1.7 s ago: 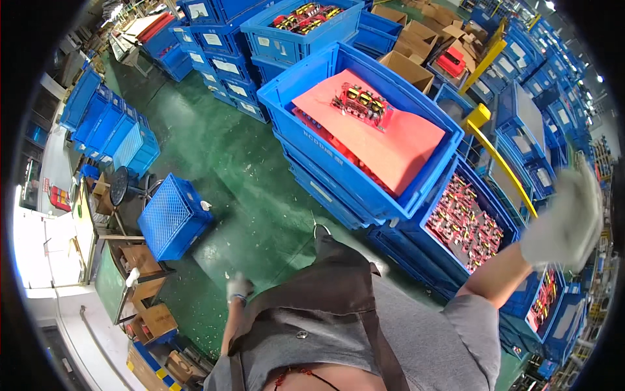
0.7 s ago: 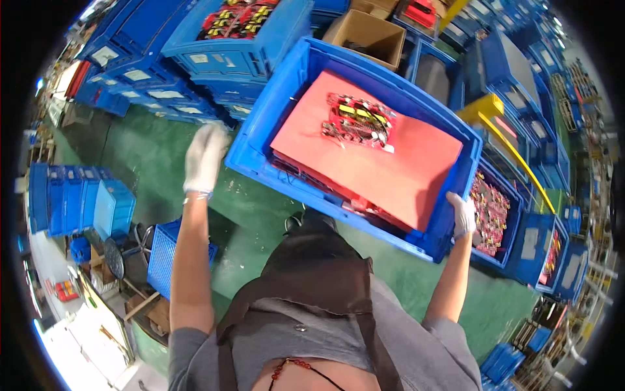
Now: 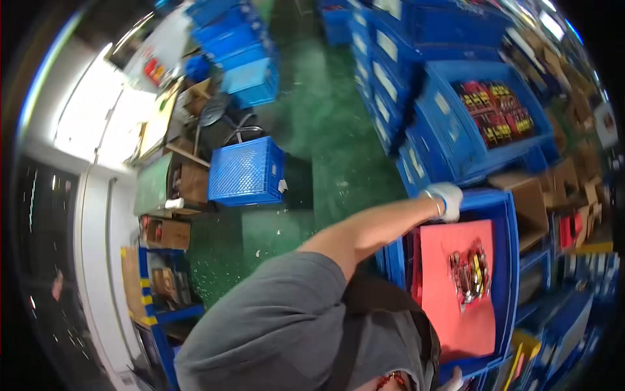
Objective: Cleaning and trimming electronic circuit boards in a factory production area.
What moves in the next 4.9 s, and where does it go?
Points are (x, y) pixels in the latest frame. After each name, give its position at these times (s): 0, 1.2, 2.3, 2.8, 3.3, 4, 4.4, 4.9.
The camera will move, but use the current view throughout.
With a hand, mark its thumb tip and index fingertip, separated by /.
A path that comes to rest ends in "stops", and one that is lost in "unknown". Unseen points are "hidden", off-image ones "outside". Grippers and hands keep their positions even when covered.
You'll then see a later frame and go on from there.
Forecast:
blue plastic crate of circuit boards: (457, 283) (325, 98) (250, 47) (239, 56) (241, 74) (239, 75) (227, 69) (217, 63)
red circuit board: (470, 274) (470, 274) (470, 274) (470, 274) (470, 274) (470, 274) (245, 72) (225, 56)
left hand: (445, 214)/(442, 207) (255, 89)/(253, 93) (206, 56)/(206, 61) (202, 63)/(203, 66) (208, 83)/(207, 84) (210, 81)/(209, 85) (209, 78)/(209, 82) (199, 74)/(198, 75)
right hand: (456, 365)/(456, 360) (402, 116)/(407, 113) (288, 21)/(291, 21) (267, 36)/(271, 37) (260, 55)/(265, 55) (256, 50)/(258, 43) (239, 67)/(241, 63) (221, 54)/(221, 53)

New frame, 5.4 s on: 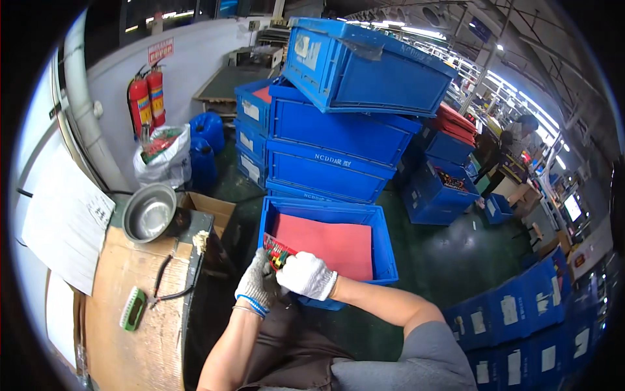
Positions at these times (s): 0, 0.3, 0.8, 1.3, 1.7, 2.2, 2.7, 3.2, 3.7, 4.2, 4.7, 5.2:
red circuit board: (277, 254) (278, 276) (298, 274) (286, 275) (286, 275) (286, 275) (286, 275) (286, 275) (286, 275) (286, 275) (286, 275) hidden
red foam sheet: (327, 244) (327, 244) (327, 244) (327, 244) (327, 244) (327, 244) (327, 244) (327, 244) (327, 244) (327, 244) (316, 243) (317, 208)
light blue crate with red liner: (366, 68) (366, 68) (369, 77) (332, 92) (316, 150) (200, 179) hidden outside outside outside outside outside
left hand: (256, 252)/(276, 254) (262, 268)/(270, 269) (294, 254)/(292, 260) (255, 111)/(275, 128) (253, 203)/(248, 205) (179, 353)/(144, 335) unknown
right hand: (281, 280)/(282, 279) (274, 218)/(273, 203) (314, 42)/(328, 33) (323, 177)/(337, 162) (368, 182)/(372, 169) (370, 211)/(371, 196) unknown

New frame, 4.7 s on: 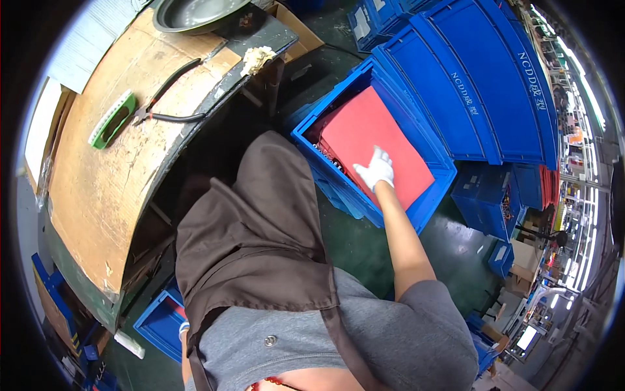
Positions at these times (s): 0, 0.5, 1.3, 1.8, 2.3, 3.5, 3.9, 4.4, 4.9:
red foam sheet: (376, 145) (408, 122) (363, 156) (371, 213) (460, 296) (436, 286) (454, 259) (422, 259) (413, 274)
light blue crate with red liner: (162, 323) (224, 384) stops
left hand: (197, 272)/(196, 271) (174, 257)/(166, 260) (282, 171)/(292, 158) (280, 126)/(284, 89) (341, 195)/(328, 155) (344, 156)/(343, 136) (343, 150)/(341, 143) (304, 159)/(305, 149) (333, 179)/(339, 161)
right hand: (351, 166)/(372, 146) (409, 146)/(412, 140) (285, 220)/(306, 196) (315, 226)/(357, 215) (394, 246)/(440, 242) (407, 238)/(408, 234) (393, 230)/(396, 221) (364, 220)/(369, 217) (348, 218)/(352, 216)

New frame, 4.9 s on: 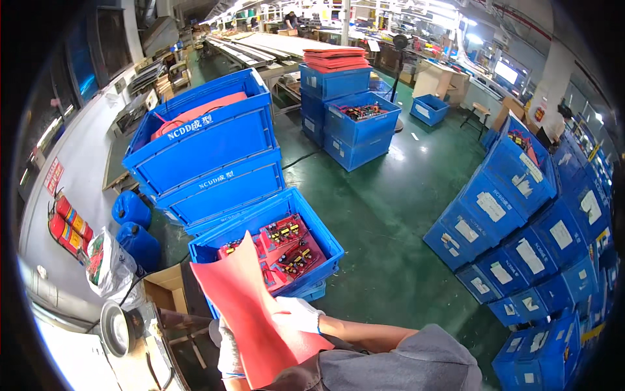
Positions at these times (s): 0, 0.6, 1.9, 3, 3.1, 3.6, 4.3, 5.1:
red foam sheet: (254, 315) (258, 300) (247, 288) (169, 300) (138, 324) hidden hidden hidden
left hand: (219, 326)/(224, 310) (243, 323)/(251, 314) (252, 328)/(252, 319) (199, 379)/(178, 368) outside/(160, 386) outside unknown
right hand: (272, 316)/(276, 310) (258, 324)/(258, 314) (262, 321)/(259, 311) (235, 346)/(236, 344) (229, 359)/(227, 359) outside/(226, 390) outside outside

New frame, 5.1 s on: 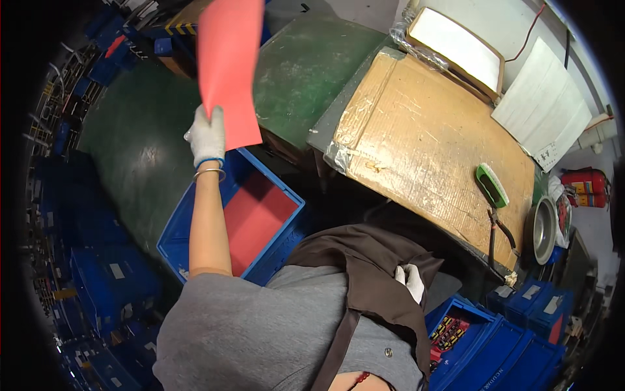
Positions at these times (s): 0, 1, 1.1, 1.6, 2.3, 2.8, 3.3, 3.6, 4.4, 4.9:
red foam sheet: (229, 68) (318, 77) stops
red circuit board: (434, 329) (434, 329) (434, 329) (434, 329) (434, 329) (429, 322) (468, 352) (497, 307) (519, 249) (514, 246)
left hand: (216, 108)/(207, 107) (301, 111)/(291, 93) (304, 110)/(297, 92) (292, 105)/(291, 91) (464, 143)/(469, 132) (465, 197)/(471, 187) (492, 287)/(500, 285) (527, 309)/(532, 292) (539, 241)/(545, 234) (532, 238)/(538, 235)
right hand: (397, 269)/(401, 267) (387, 262)/(393, 260) (389, 259)/(394, 258) (411, 246)/(413, 249) (433, 337)/(432, 338) (428, 326)/(425, 329) (466, 356)/(466, 360) (494, 318)/(503, 319) (543, 264)/(557, 264) (541, 258)/(544, 258)

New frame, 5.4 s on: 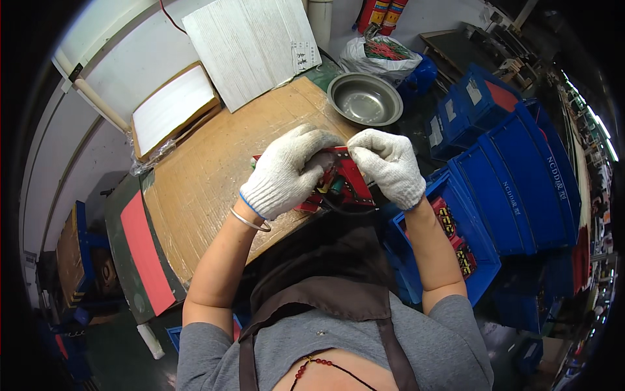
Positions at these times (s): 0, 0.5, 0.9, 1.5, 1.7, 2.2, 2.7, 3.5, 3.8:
red circuit board: (327, 181) (315, 195) (305, 202) (304, 198) (301, 197) (303, 192) (309, 165) (295, 188) (257, 194)
left hand: (320, 162)/(331, 144) (297, 177)/(303, 142) (285, 186)/(287, 149) (279, 176)/(279, 141) (275, 175)/(275, 142) (279, 170)/(280, 140) (289, 142)/(286, 126) (268, 162)/(270, 150) (226, 174)/(228, 158)
right hand: (350, 152)/(343, 153) (332, 160)/(319, 161) (344, 159)/(331, 161) (398, 167)/(401, 161) (402, 181)/(399, 165) (412, 170)/(401, 156) (367, 184)/(370, 165) (348, 189)/(337, 194) (393, 173)/(388, 172)

